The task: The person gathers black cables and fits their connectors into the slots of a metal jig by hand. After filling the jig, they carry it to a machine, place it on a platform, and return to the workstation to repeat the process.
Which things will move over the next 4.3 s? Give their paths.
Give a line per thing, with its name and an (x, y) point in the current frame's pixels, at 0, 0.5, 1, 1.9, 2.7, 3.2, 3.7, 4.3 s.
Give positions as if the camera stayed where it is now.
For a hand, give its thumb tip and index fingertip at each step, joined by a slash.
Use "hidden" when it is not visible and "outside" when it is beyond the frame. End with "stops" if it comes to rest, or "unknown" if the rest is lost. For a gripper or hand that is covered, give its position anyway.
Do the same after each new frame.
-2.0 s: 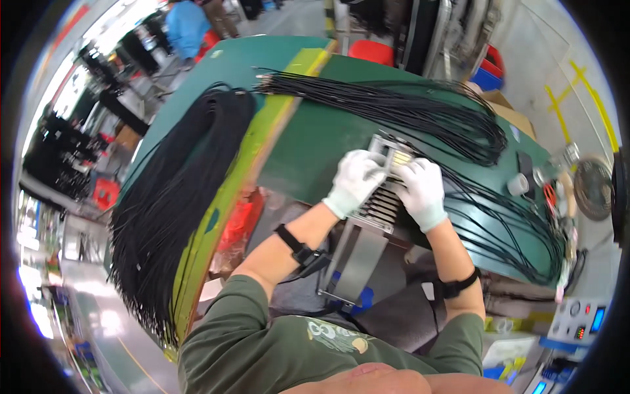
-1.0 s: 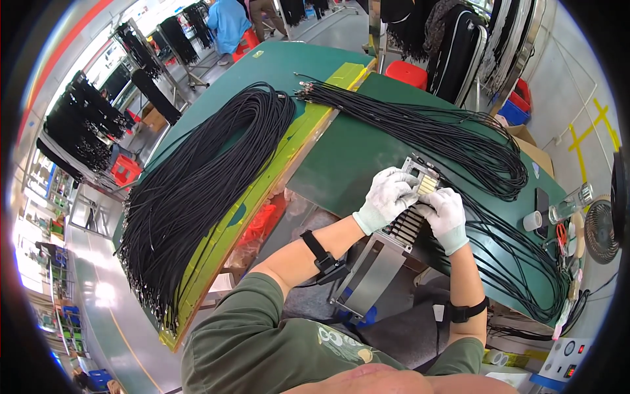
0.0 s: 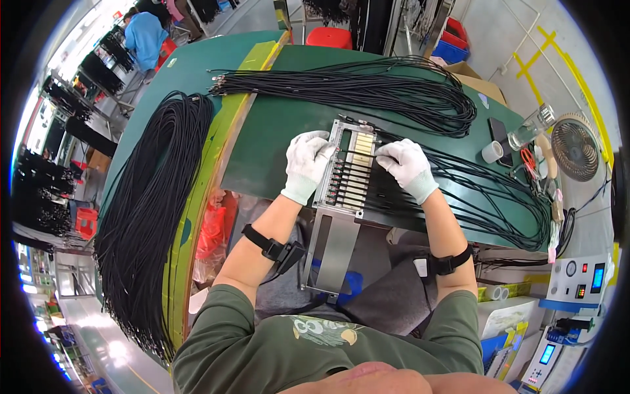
left hand: (331, 148)/(327, 144) (326, 149)/(327, 143) (353, 166)/(357, 153) (348, 158)/(341, 155) (333, 149)/(329, 145) (329, 149)/(328, 141) (354, 169)/(354, 157) (343, 157)/(338, 152)
right hand: (380, 159)/(378, 154) (381, 159)/(381, 157) (378, 160)/(380, 156) (363, 166)/(367, 158) (377, 159)/(378, 154) (377, 154)/(380, 151) (387, 150)/(388, 142) (388, 154)/(390, 151)

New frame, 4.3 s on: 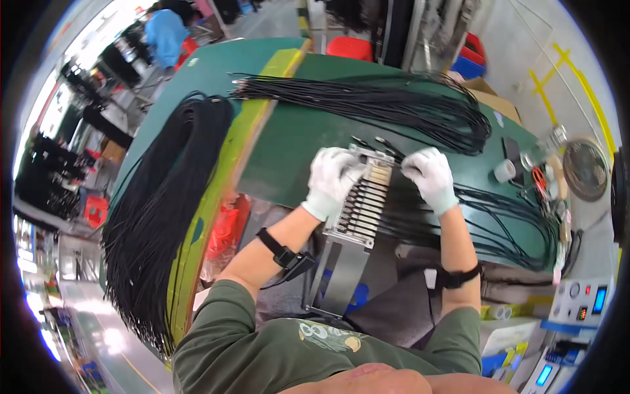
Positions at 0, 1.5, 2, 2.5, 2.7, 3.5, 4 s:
bunch of black cables with connectors: (489, 222) (486, 223) (487, 226) (487, 221) (437, 208) (469, 220) (489, 224)
left hand: (362, 171)/(357, 166) (351, 161)/(348, 157) (354, 167)/(352, 162) (376, 191)/(380, 181) (386, 190)/(386, 179) (390, 179)/(387, 175) (352, 160)/(348, 156)
right hand: (405, 170)/(408, 168) (394, 176)/(398, 174) (390, 183)/(394, 180) (412, 165)/(416, 160) (429, 156)/(430, 153) (395, 182)/(399, 175) (405, 175)/(406, 171)

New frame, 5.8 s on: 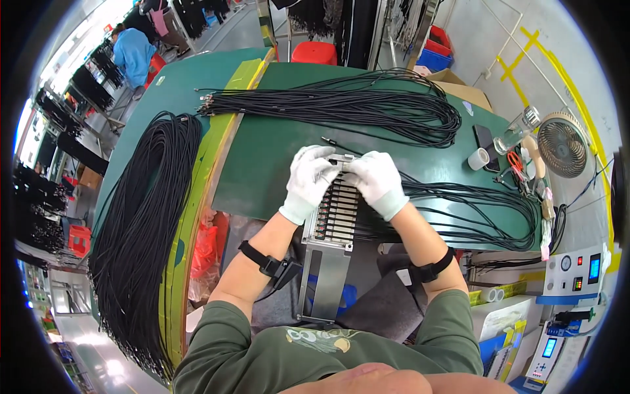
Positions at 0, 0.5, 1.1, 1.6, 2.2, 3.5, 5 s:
left hand: (335, 170)/(330, 167) (320, 161)/(317, 157) (333, 169)/(332, 157) (338, 170)/(334, 161) (334, 171)/(333, 165) (317, 160)/(314, 158) (310, 157)/(309, 153)
right hand: (347, 177)/(349, 171) (369, 165)/(369, 160) (364, 170)/(364, 164) (376, 158)/(381, 155) (341, 179)/(342, 167) (363, 168)/(364, 163) (315, 378)/(269, 377)

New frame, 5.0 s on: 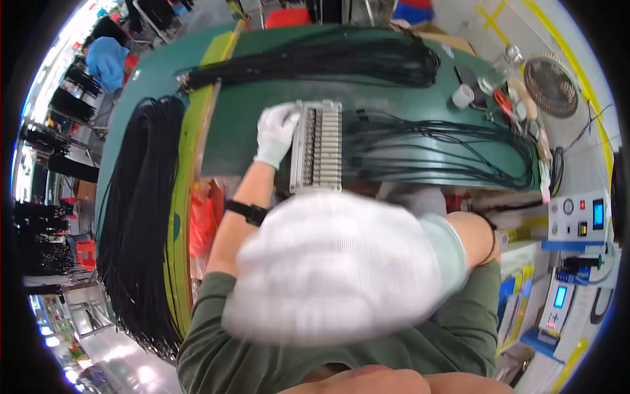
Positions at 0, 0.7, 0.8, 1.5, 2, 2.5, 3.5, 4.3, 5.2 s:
metal slotted jig with hinged lid: (318, 148) (321, 152) (321, 152) (333, 143) (333, 143) (333, 143) (354, 128) (556, 199) (497, 311)
metal slotted jig with hinged lid: hidden hidden hidden hidden hidden hidden (352, 178) (347, 154) (327, 120)
bunch of black cables with connectors: (445, 151) (445, 151) (445, 151) (445, 151) (445, 151) (445, 151) (481, 152) (527, 255) (456, 325)
bunch of black cables with connectors: hidden hidden hidden hidden hidden hidden (384, 236) (376, 225) (376, 218)
left hand: (295, 114)/(294, 111) (292, 130)/(296, 123) (293, 128)/(297, 121) (285, 123)/(291, 115) (298, 150)/(307, 141) (309, 168)/(316, 161) (332, 205)/(339, 188) (310, 171)/(323, 146) (295, 125)/(304, 117)
right hand: (304, 310)/(251, 305) (335, 238)/(309, 235) (338, 228)/(312, 225) (491, 229)/(495, 219) (454, 185)/(464, 186) (504, 263)/(511, 266) (339, 109)/(345, 99) unknown

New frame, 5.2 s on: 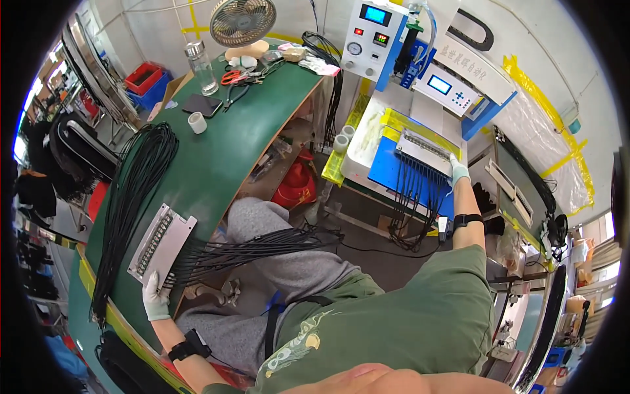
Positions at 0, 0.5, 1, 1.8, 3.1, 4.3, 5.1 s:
metal slotted jig with hinged lid: (161, 246) (157, 250) (159, 249) (169, 244) (167, 260) (181, 243) (154, 274)
bunch of black cables with connectors: (415, 202) (409, 208) (407, 212) hidden hidden hidden hidden
bunch of black cables with connectors: (258, 248) (262, 251) (264, 250) (248, 244) (192, 257) (226, 279) (204, 267)
left hand: (153, 273)/(153, 261) (149, 279)/(148, 268) (149, 274)/(149, 264) (172, 281)/(151, 268) (138, 330)/(133, 325) (188, 277)/(160, 264) (172, 264)/(186, 253)
right hand: (449, 149)/(450, 156) (442, 155)/(453, 161) (453, 216)/(456, 194) (319, 132)/(315, 129) (230, 252)/(232, 247) (215, 261)/(221, 271) (258, 275)/(250, 266)

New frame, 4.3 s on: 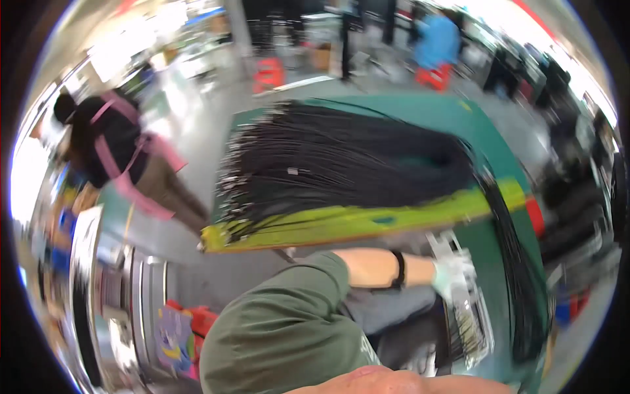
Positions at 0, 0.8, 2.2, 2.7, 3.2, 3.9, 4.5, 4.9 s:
metal slotted jig with hinged lid: (469, 320) (483, 322) (480, 313) stops
bunch of black cables with connectors: (418, 340) (447, 355) hidden hidden hidden hidden hidden hidden
handful of looped black cables: hidden hidden hidden hidden (442, 132) (449, 154) (433, 125) (433, 142)
left hand: (445, 306)/(471, 287) (475, 352)/(469, 365) (434, 250)/(435, 244) (457, 160)/(453, 144) (447, 133)/(448, 134) (460, 173)/(448, 158) (442, 131)/(433, 130) (437, 163)/(426, 150)
right hand: (437, 344)/(427, 343) (403, 377)/(412, 373) (466, 330)/(489, 318) (471, 329)/(490, 320) stops

